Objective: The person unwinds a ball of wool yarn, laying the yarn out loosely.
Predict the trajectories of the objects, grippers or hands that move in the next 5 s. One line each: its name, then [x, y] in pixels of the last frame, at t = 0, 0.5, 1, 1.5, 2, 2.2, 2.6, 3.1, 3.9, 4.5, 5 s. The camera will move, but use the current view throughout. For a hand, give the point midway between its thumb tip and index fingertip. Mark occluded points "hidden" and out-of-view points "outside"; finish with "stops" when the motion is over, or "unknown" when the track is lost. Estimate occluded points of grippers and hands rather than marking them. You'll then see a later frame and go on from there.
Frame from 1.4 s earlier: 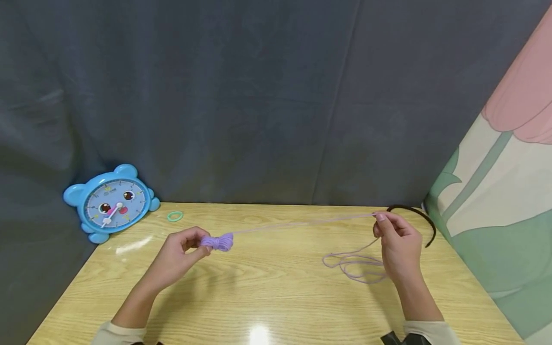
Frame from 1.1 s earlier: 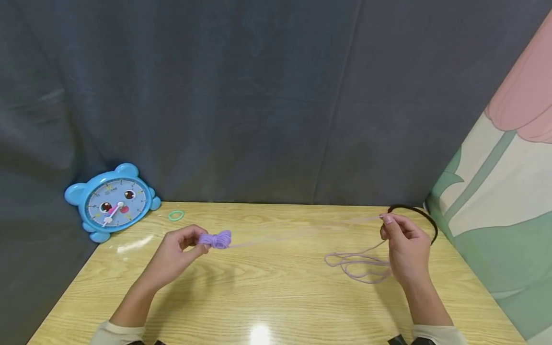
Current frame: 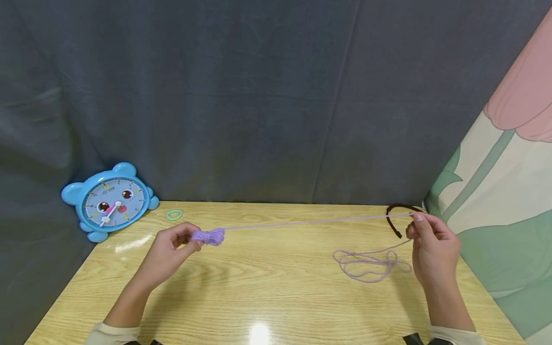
purple yarn ball: [209, 237] [205, 233] [194, 228] [183, 222] [187, 222] [186, 223] [172, 219] [190, 224] [206, 229] stops
left hand: [208, 240] [205, 238] [196, 232] [185, 225] [186, 226] [186, 227] [174, 221] [192, 227] [208, 234] stops
right hand: [420, 215] [426, 213] [438, 212] [441, 213] [456, 214] [461, 214] [461, 215] [441, 216] [323, 225] [250, 240] [236, 256]

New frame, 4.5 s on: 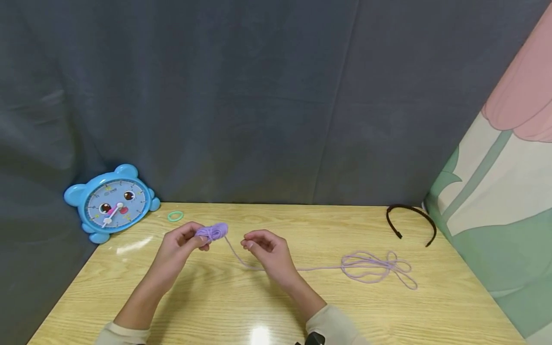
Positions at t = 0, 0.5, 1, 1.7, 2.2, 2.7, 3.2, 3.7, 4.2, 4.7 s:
purple yarn ball: [212, 232] [211, 232] [211, 232] [212, 237] [211, 230] [214, 236] [216, 240] [214, 245] [217, 236] [210, 235]
left hand: [214, 236] [212, 236] [212, 236] [214, 236] [213, 233] [212, 232] [222, 234] [225, 239] [230, 230] [221, 229]
right hand: [252, 241] [239, 257] [256, 266] [300, 236] [312, 230] [314, 230] [313, 230] [315, 230] [334, 226] [349, 221]

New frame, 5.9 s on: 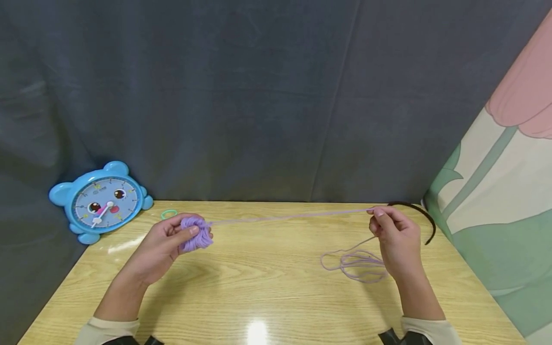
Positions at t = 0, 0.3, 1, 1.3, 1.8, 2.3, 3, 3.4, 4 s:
purple yarn ball: [196, 234] [193, 233] [190, 232] [188, 232] [184, 228] [174, 220] [178, 226] [179, 231] [179, 235]
left hand: [207, 225] [205, 225] [204, 224] [203, 223] [196, 217] [184, 208] [188, 219] [189, 223] [194, 229]
right hand: [379, 212] [387, 210] [396, 210] [405, 209] [422, 212] [424, 213] [442, 210] [454, 208] [461, 210]

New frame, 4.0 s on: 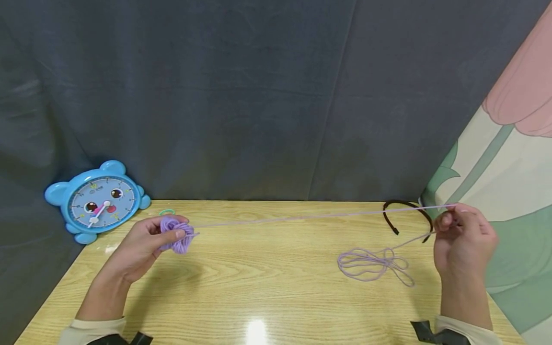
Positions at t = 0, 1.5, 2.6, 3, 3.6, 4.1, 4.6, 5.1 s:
purple yarn ball: [177, 234] [191, 237] [187, 235] [193, 237] [202, 242] [205, 243] stops
left hand: [192, 228] [205, 228] [202, 229] [208, 232] [218, 236] [221, 238] [221, 241] [222, 242]
right hand: [459, 207] [458, 207] [446, 217] [417, 215] [264, 252] [234, 272] [257, 263] [287, 239]

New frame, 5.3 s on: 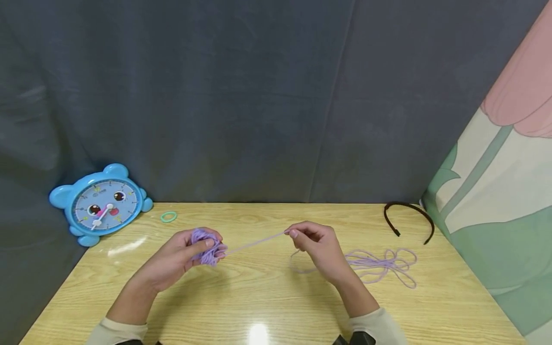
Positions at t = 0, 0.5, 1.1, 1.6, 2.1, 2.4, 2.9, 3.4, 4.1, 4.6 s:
purple yarn ball: [206, 246] [212, 233] [207, 233] [205, 232] [199, 227] [194, 223] [192, 223] [189, 222] [197, 225] [199, 227]
left hand: [222, 243] [228, 229] [223, 229] [222, 228] [215, 222] [210, 218] [207, 216] [204, 216] [212, 220] unknown
right hand: [295, 234] [321, 221] [354, 209] [373, 204] [387, 203] [390, 209] [413, 208] [434, 207] [434, 210] [377, 210]

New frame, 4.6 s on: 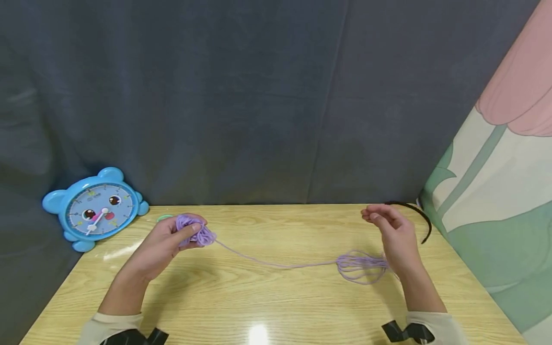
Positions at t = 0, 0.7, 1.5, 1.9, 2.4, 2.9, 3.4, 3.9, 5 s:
right hand: [375, 211] [297, 224] [244, 241] [236, 254] [268, 236] [305, 225] [331, 219] [357, 212] [412, 202]

